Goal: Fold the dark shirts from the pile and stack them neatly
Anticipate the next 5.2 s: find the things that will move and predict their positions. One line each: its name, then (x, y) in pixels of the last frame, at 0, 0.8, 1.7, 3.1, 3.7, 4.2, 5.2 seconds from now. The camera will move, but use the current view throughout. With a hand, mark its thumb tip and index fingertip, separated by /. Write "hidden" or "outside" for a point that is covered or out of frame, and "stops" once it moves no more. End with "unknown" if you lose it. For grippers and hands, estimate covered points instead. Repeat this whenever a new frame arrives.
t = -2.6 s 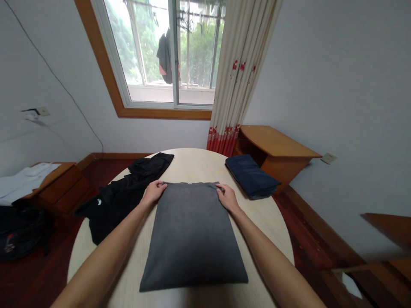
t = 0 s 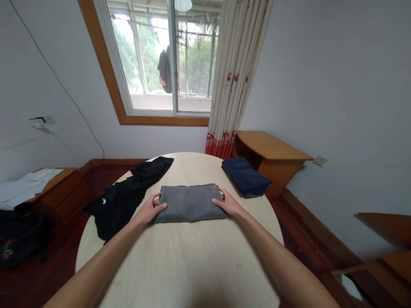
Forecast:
gray shirt: (190, 204) (189, 200) (191, 203) (204, 248) (242, 198) (243, 187) (245, 173)
left hand: (168, 201)/(163, 192) (161, 206)/(161, 200) (179, 197)/(173, 188) (186, 201)/(180, 197) (230, 217)/(229, 206) (249, 189)/(240, 189) (142, 196)/(136, 190)
right hand: (212, 198)/(215, 187) (218, 200)/(218, 190) (202, 194)/(206, 185) (202, 203)/(204, 198) (249, 171)/(248, 167) unknown

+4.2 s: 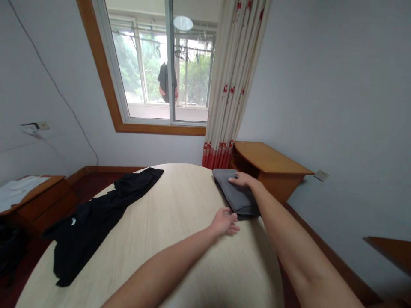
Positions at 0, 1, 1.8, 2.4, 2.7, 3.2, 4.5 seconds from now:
gray shirt: (221, 221) (213, 195) stops
black polo shirt: (100, 216) (101, 209) (171, 231) (150, 261) (157, 273) (161, 264) (149, 291)
left hand: (240, 212)/(231, 209) (118, 215)/(114, 208) (141, 247)/(154, 251) (143, 223)/(145, 215) (153, 241)/(157, 223) (134, 226)/(138, 224) (135, 260)/(142, 263)

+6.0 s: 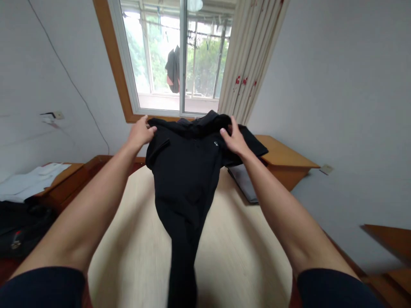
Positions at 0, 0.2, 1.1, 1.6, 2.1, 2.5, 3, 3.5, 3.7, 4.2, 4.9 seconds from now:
black polo shirt: (186, 175) (180, 203) (173, 198) (183, 207) (189, 228) (188, 230) (192, 248) (190, 242) (188, 235) stops
left hand: (159, 126)/(148, 117) (177, 174)/(175, 168) (180, 231)/(179, 214) (181, 239)/(180, 220) (180, 236)/(181, 222) (163, 236)/(162, 218) (165, 230)/(162, 227) (142, 187)/(138, 191) (124, 188)/(122, 187) (158, 186)/(152, 182) (175, 176)/(171, 171)
right hand: (221, 128)/(228, 117) (205, 175)/(203, 166) (189, 221)/(179, 218) (239, 228)/(234, 228) (217, 225)/(212, 215) (218, 232)/(216, 217) (223, 216)/(221, 212) (225, 195)/(227, 192) (222, 192)/(226, 192) (205, 184)/(208, 179) (194, 176)/(198, 170)

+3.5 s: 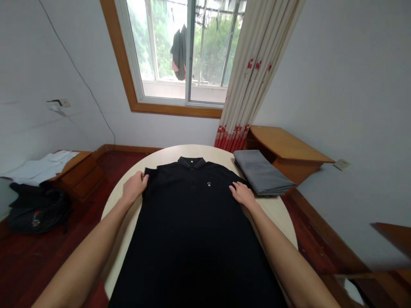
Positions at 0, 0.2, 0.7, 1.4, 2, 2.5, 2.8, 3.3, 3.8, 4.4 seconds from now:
black polo shirt: (194, 229) (192, 223) (192, 223) (192, 223) (192, 223) (191, 221) (191, 220) (191, 217) (195, 207) (193, 217)
left hand: (147, 175)/(143, 179) (129, 175)/(127, 174) (162, 175)/(157, 171) (180, 165)/(176, 160) (156, 172)/(152, 168) unknown
right hand: (231, 186)/(233, 183) (228, 183)/(232, 184) (210, 174)/(213, 169) (199, 166)/(204, 161) (210, 180)/(211, 174) (206, 191)/(204, 188) (207, 192)/(205, 190) (207, 193)/(204, 191) (203, 196)/(200, 190) (231, 179)/(236, 178)

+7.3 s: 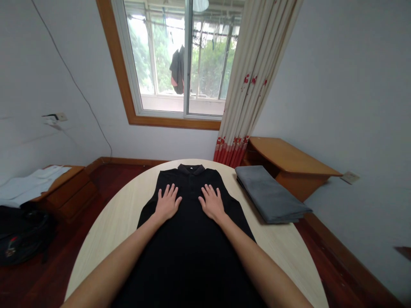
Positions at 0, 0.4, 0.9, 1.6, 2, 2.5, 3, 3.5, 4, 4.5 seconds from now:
black polo shirt: (191, 234) (191, 234) (191, 234) (189, 237) (198, 239) (206, 245) (206, 235) (206, 235) (206, 235) (204, 229)
left hand: (182, 196)/(180, 187) (166, 229)/(165, 214) (153, 258)/(152, 236) (132, 287)/(122, 291) (169, 272)/(169, 256) (202, 264)/(199, 261) (190, 228)/(187, 214) (180, 186)/(179, 182) (184, 173)/(182, 169) (181, 170)/(183, 167)
right hand: (198, 196)/(200, 187) (214, 220)/(215, 209) (235, 243)/(234, 228) (225, 247)/(224, 237) (227, 246)/(225, 239) (221, 251)/(218, 243) (211, 244)/(210, 231) (196, 258)/(193, 237) (190, 270)/(190, 241) (202, 249)/(200, 233)

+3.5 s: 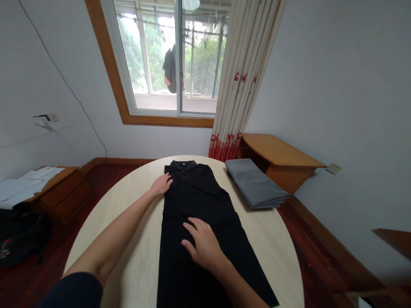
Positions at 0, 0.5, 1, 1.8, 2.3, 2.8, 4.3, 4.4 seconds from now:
black polo shirt: (200, 231) (200, 231) (196, 221) (198, 222) (200, 221) (200, 221) (192, 224) (193, 223)
left hand: (172, 180)/(171, 177) (176, 169)/(175, 165) (174, 166)/(175, 163) (183, 169)/(180, 165) (185, 167)/(182, 163) (187, 236)/(191, 217) (194, 251)/(201, 231) (195, 254)/(202, 234)
right hand: (184, 242)/(182, 224) (178, 253)/(179, 229) (191, 235)/(189, 222) (192, 239)/(187, 236) (194, 237)/(189, 232) (198, 227)/(195, 233) (205, 266)/(201, 255) (208, 249)/(208, 245)

